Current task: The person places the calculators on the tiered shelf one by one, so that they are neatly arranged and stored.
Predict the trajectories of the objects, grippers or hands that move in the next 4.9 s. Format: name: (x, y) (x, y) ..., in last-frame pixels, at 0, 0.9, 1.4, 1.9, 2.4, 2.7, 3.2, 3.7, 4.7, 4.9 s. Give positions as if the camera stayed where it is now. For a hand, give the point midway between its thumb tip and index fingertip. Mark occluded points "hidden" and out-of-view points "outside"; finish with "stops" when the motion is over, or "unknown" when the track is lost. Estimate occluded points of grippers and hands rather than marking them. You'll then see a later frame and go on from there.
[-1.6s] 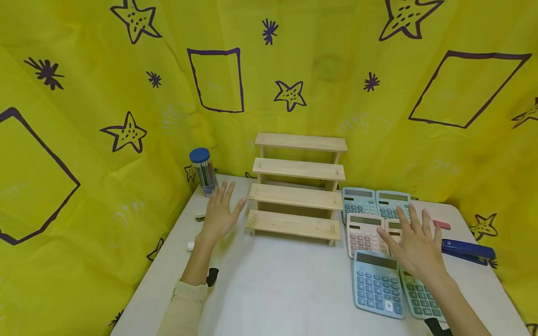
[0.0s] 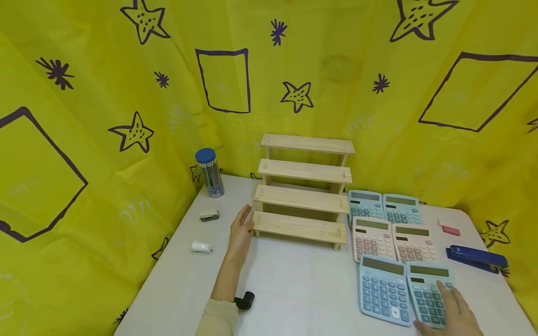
mint green calculator: (431, 293) (435, 273) (389, 216) (323, 160) (292, 138) (285, 135) stops
right hand: (432, 311) (437, 283) (391, 222) (326, 165) (291, 142) (280, 137) (297, 148) (345, 203) (373, 287) (373, 286)

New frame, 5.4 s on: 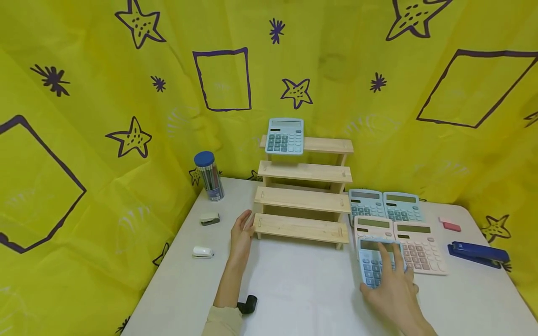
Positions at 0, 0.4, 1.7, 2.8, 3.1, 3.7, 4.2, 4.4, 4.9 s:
blue calculator: (382, 264) (376, 220) (327, 135) stops
pale pink calculator: (420, 247) (420, 247) (420, 247) (420, 247) (418, 245) (418, 243) (415, 230) (405, 220) (362, 198)
right hand: (375, 264) (369, 221) (326, 131) (414, 249) (419, 252) (420, 245) (416, 234) (406, 225) (363, 202)

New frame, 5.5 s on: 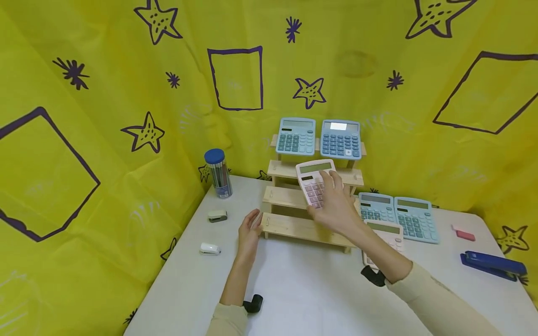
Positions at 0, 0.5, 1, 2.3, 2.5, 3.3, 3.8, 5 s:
pale pink calculator: (320, 184) (303, 172) (293, 167) stops
pale pink calculator: (386, 240) (386, 240) (386, 240) (384, 243) (384, 243) (388, 242) (386, 214) (333, 171)
right hand: (320, 189) (298, 173) (287, 168) (380, 248) (380, 248) (387, 246) (383, 216) (329, 171)

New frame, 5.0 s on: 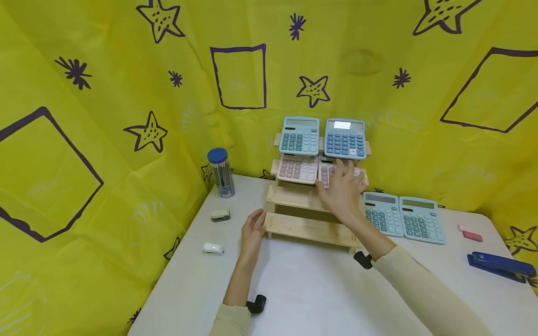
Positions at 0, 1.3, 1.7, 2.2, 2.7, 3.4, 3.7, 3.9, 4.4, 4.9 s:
mint green calculator: (421, 219) (421, 219) (422, 218) (422, 217) (427, 222) (395, 223) (364, 223) (351, 221) (318, 208) (302, 199)
right hand: (333, 171) (421, 227) (422, 227) (425, 223) (429, 225) (401, 228) (370, 230) (353, 228) (317, 213) (295, 197)

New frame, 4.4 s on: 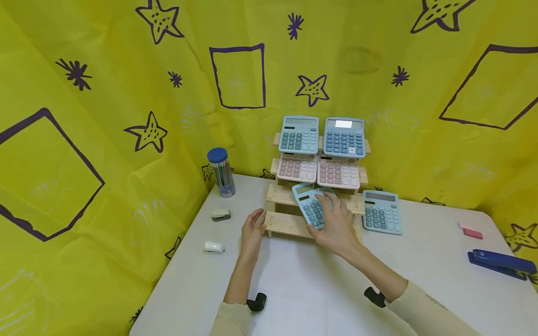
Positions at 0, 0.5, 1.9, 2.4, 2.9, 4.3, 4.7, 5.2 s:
mint green calculator: (317, 206) (301, 197) (294, 195) stops
mint green calculator: (382, 212) (382, 212) (382, 212) (385, 212) (383, 211) (382, 225) (355, 221) (342, 207)
right hand: (316, 211) (295, 196) (373, 212) (385, 215) (379, 216) (376, 231) (349, 228) (333, 210)

